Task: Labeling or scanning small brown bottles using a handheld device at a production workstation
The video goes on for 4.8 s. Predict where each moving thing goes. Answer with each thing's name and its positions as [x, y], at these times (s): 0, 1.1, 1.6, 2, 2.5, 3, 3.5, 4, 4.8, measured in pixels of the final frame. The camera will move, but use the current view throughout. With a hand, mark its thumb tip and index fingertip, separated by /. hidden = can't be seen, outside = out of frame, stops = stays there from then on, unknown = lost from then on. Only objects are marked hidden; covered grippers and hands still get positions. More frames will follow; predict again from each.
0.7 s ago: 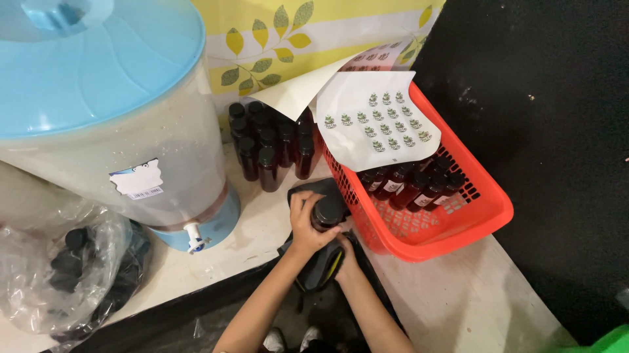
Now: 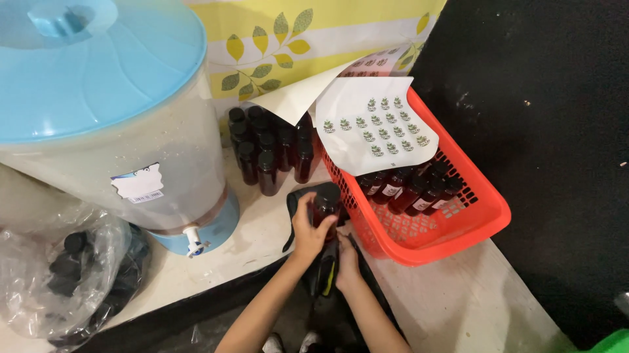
small brown bottle with black cap: [324, 208] [313, 202] [320, 218] [324, 220] [325, 222] [324, 222] [309, 210] [308, 205] [325, 224]
dark gray cloth with yellow trim: [323, 267] [319, 254] [315, 275] [315, 276] [317, 279] [312, 278] [317, 264] [321, 231] [316, 276]
left hand: [336, 215]/[315, 194] [334, 213]/[319, 197] [338, 226]/[316, 202] [340, 226]/[312, 202] [343, 228]/[315, 210] [339, 230]/[317, 205] [323, 216]/[303, 194] [303, 203]/[306, 196] [341, 238]/[324, 207]
right hand: [333, 231]/[325, 228] [333, 220]/[328, 213] [330, 220]/[321, 223] [325, 219]/[315, 224] [328, 223]/[316, 227] [321, 226]/[309, 231] [324, 228]/[318, 232] [314, 233]/[311, 215] [331, 231]/[322, 230]

